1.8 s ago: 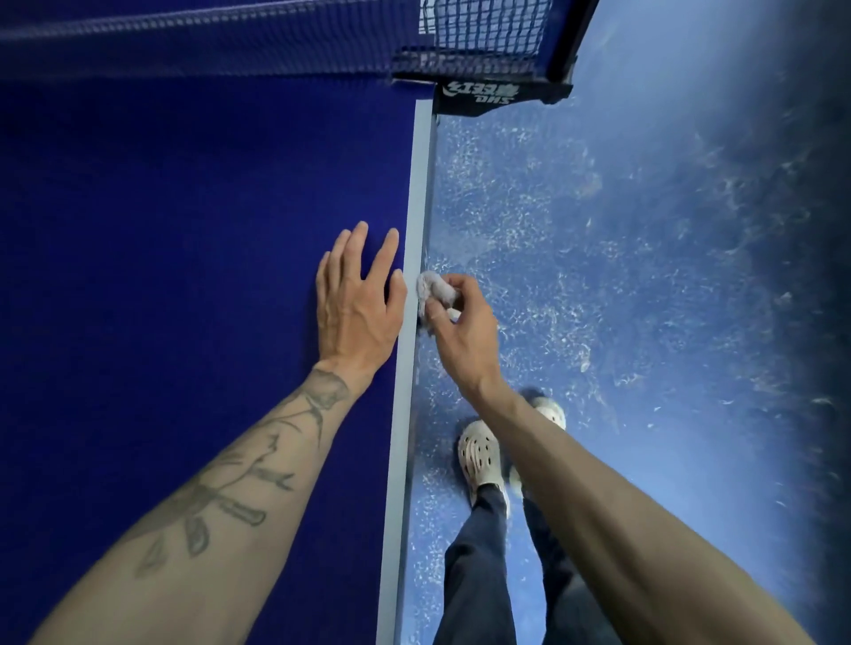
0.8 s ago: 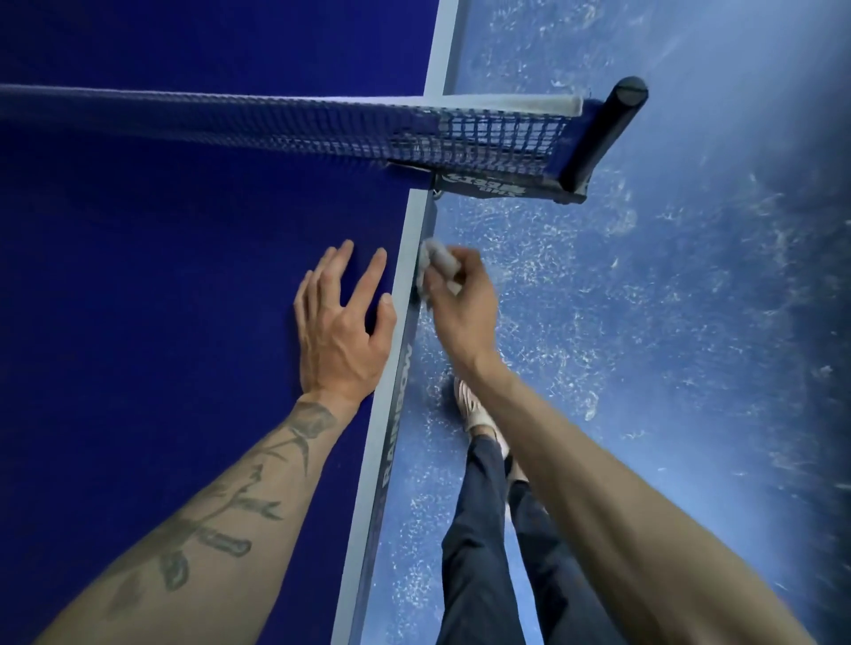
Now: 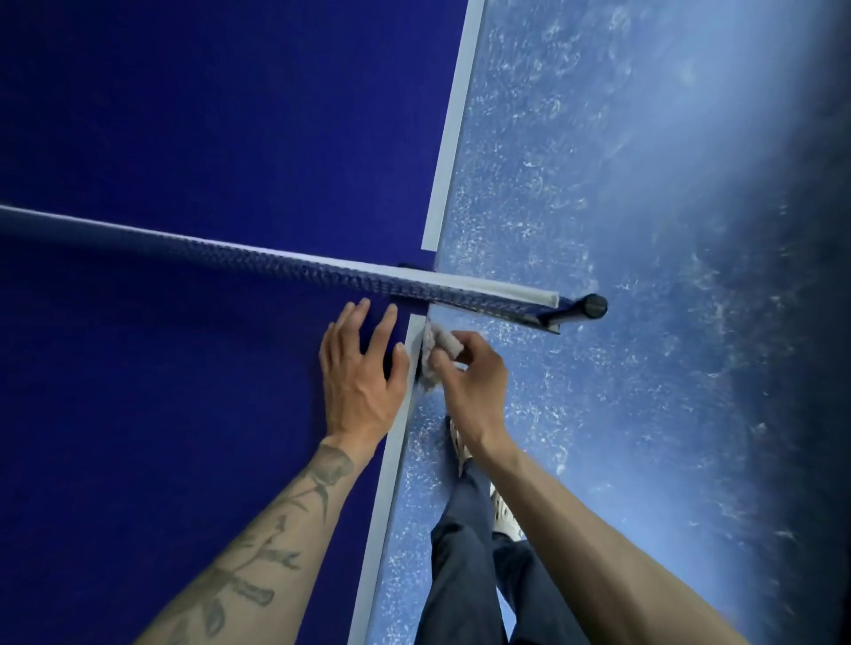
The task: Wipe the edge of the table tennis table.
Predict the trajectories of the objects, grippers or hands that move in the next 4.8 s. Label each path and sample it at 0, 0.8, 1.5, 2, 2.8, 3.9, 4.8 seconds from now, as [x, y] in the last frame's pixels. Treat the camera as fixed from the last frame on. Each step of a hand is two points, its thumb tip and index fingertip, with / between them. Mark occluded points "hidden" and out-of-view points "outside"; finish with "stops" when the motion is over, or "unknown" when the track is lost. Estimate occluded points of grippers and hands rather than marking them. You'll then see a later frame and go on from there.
light gray rag: [436, 348] [530, 166] [473, 139] [485, 66] outside outside outside
left hand: [394, 342]/[384, 309] [423, 155]/[425, 119] [441, 96]/[433, 60] [443, 91]/[435, 54] outside outside outside
right hand: [440, 352]/[441, 344] [534, 167]/[536, 159] [477, 146]/[480, 139] [489, 76]/[492, 61] [498, 1]/outside outside outside

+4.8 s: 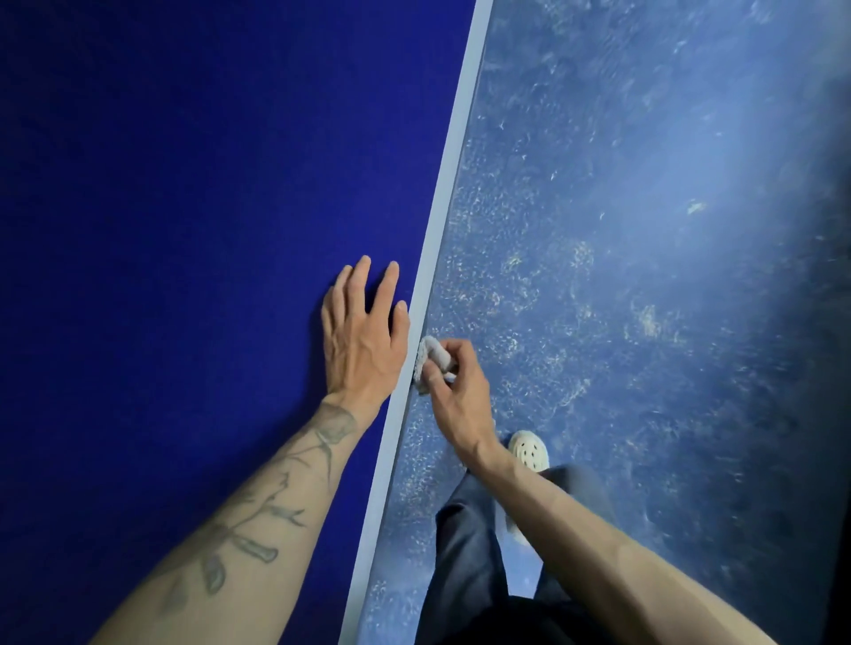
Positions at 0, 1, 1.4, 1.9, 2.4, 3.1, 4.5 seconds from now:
light gray rag: [431, 360] [466, 196] [486, 94] [489, 79] [506, 12] outside outside
left hand: [394, 303]/[385, 266] [440, 125]/[433, 85] [439, 128]/[430, 88] [442, 110]/[431, 76] outside outside outside
right hand: [429, 361]/[433, 354] [466, 201]/[468, 190] [485, 100]/[489, 93] [488, 81]/[490, 75] [501, 16]/[505, 9] outside outside

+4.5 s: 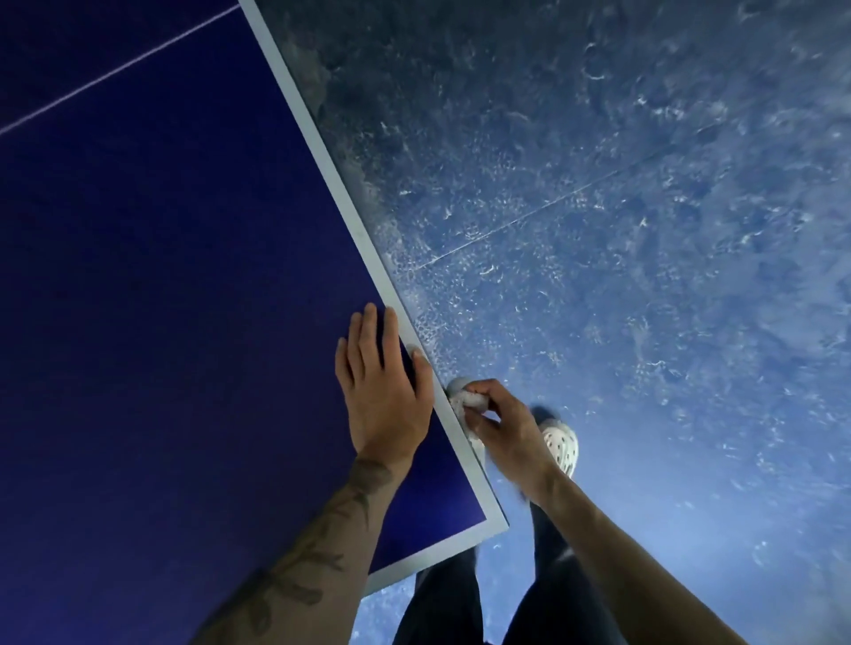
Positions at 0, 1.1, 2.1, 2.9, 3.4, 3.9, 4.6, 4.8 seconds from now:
light gray rag: [467, 404] [405, 269] [324, 106] outside outside outside outside outside
left hand: [406, 348]/[381, 312] [343, 224]/[312, 197] [256, 54]/[229, 33] outside outside outside outside outside
right hand: [470, 415]/[461, 403] [413, 281]/[398, 264] [336, 111]/[327, 101] outside outside outside outside outside

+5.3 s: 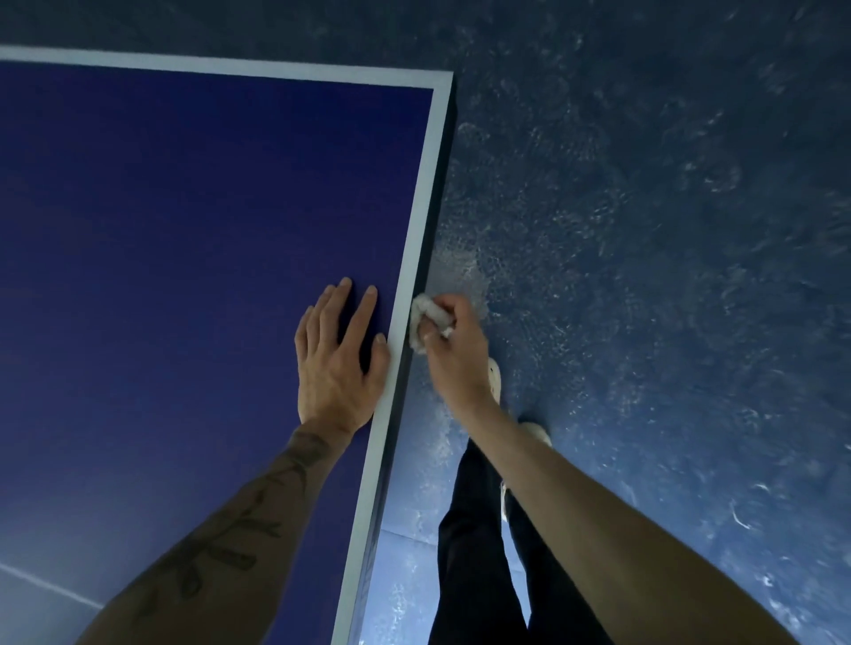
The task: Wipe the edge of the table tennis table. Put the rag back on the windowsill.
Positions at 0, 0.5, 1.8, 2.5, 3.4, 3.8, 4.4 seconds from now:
light gray rag: [427, 318] [448, 201] [462, 27] outside outside outside outside
left hand: [372, 331]/[361, 286] [397, 220]/[384, 182] [452, 122]/[424, 78] outside outside outside outside
right hand: [428, 320]/[428, 307] [448, 205]/[447, 189] [464, 23]/[459, 6] outside outside outside outside

